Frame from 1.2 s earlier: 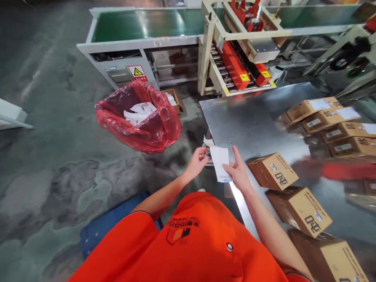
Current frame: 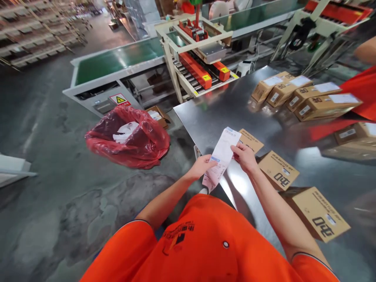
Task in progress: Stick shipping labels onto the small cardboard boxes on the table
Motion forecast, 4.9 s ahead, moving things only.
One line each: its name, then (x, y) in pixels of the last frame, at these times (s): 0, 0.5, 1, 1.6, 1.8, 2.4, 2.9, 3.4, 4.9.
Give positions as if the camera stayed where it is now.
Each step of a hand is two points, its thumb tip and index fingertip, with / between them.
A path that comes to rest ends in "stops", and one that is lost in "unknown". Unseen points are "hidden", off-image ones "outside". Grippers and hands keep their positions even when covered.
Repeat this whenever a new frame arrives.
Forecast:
white shipping label strip: (221, 158) (226, 180) (236, 176) (226, 173) (222, 172) (230, 173) (238, 159) (238, 158) (234, 163)
left hand: (219, 164)/(218, 161) (225, 164)/(224, 161) (238, 162)/(236, 160) (223, 154)/(223, 154) (227, 158)/(226, 156) (230, 174)/(225, 173) (230, 168)/(228, 169) stops
right hand: (230, 146)/(234, 151) (231, 165)/(230, 166) (241, 158)/(237, 157) (230, 173)/(232, 175) (228, 175)/(228, 175) (247, 162)/(245, 165) (255, 143)/(258, 145) (253, 143)/(257, 144) (243, 154)/(242, 145)

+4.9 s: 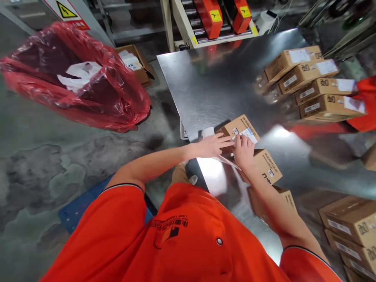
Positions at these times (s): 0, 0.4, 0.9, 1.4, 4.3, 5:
white shipping label strip: (222, 155) (222, 152) (218, 144) (220, 173) (223, 173) (228, 176)
left hand: (217, 158)/(214, 160) (221, 148)/(220, 151) (224, 147)/(225, 149) (218, 176)/(217, 173) (235, 177)/(232, 177) (235, 166)/(235, 164)
right hand: (234, 146)/(236, 136) (236, 144)/(248, 133) (232, 142)/(245, 129) (242, 163)/(244, 151) (254, 166)/(254, 158) (254, 168)/(254, 158)

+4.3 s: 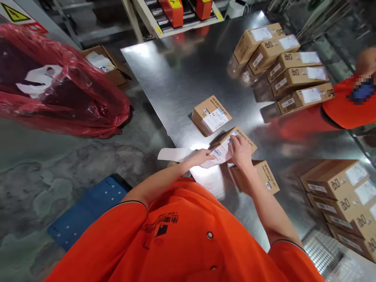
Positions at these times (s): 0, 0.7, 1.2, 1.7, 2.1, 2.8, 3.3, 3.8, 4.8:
white shipping label strip: (203, 157) (208, 159) (181, 173) (181, 147) (183, 144) (218, 153) (215, 172) (212, 168) (215, 170)
small cardboard box: (238, 144) (238, 144) (234, 146) (239, 145) (238, 137) (225, 126) stops
small cardboard box: (261, 179) (261, 179) (261, 179) (261, 179) (261, 179) (261, 179) (261, 179) (255, 176) (251, 148)
left hand: (215, 158)/(213, 160) (213, 148)/(214, 147) (189, 172)/(188, 174) (213, 152)/(227, 150) (214, 146)/(223, 146) (213, 137)/(210, 133) (230, 169)/(230, 158) (226, 173)/(219, 171) (232, 167)/(225, 167)
right hand: (230, 144)/(230, 137) (230, 145)/(230, 137) (221, 145)/(231, 137) (232, 156)/(230, 144) (224, 142)/(237, 129) (224, 154)/(221, 152) (229, 171)/(225, 166) (251, 185)/(264, 175) (238, 171)/(237, 173)

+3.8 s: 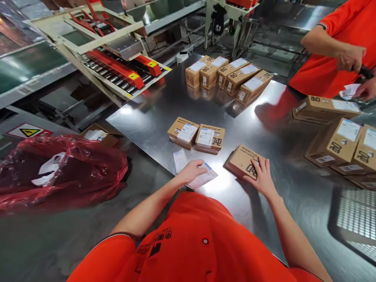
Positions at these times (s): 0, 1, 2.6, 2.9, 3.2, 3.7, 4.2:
white shipping label strip: (195, 172) (200, 172) hidden (194, 183) (186, 152) (182, 154) (163, 147)
small cardboard box: (183, 132) (183, 132) (183, 132) (183, 132) (183, 132) (183, 132) (170, 127)
small cardboard box: (210, 139) (210, 139) (210, 139) (210, 139) (210, 139) (210, 139) (190, 130)
small cardboard box: (243, 163) (223, 141) (223, 141) (223, 141) (223, 141) (226, 140) (258, 153)
left hand: (208, 170)/(202, 171) (212, 163)/(209, 166) unknown
right hand: (245, 172)/(252, 159) (217, 163)/(220, 166) (211, 147)/(213, 144) (209, 148)/(212, 142) (222, 152)/(218, 144) (218, 149)/(228, 135) (189, 138)/(194, 124)

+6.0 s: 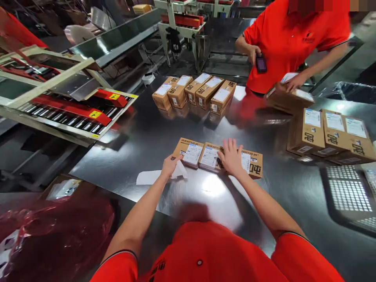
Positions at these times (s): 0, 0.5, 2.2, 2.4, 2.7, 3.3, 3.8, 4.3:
white shipping label strip: (160, 175) (161, 172) hidden hidden hidden (167, 170) (165, 167) (165, 167)
small cardboard box: (188, 153) (188, 150) hidden hidden hidden (195, 147) stops
small cardboard box: (213, 158) (220, 152) stops
small cardboard box: (249, 164) (247, 162) (235, 156) (235, 156) (250, 161) (249, 162) stops
right hand: (218, 150)/(223, 140) (233, 149)/(238, 140) (189, 157)/(185, 153) unknown

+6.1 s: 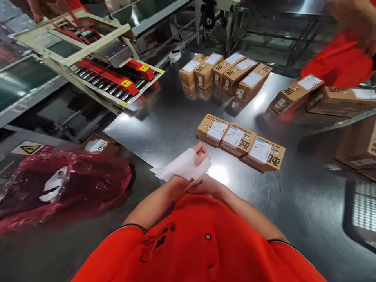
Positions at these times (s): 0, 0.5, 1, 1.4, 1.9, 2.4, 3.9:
white shipping label strip: (182, 167) (200, 177) (213, 193) (195, 160) (178, 134) (185, 141) (186, 132)
small cardboard box: (213, 130) (213, 130) (213, 130) (213, 130) (207, 124) (213, 131) (213, 124)
single white label slip: hidden hidden hidden (251, 162) (241, 124) hidden (233, 134)
left hand: (202, 140)/(201, 150) (185, 149)/(185, 146) (217, 182)/(208, 183) (211, 144)/(210, 147) (209, 135)/(211, 125) (216, 143)/(218, 134) (216, 131)/(218, 127)
right hand: (185, 189)/(179, 182) (209, 177)/(214, 181) (214, 185)/(227, 189) (254, 156)/(256, 162) (245, 127)/(246, 126) unknown

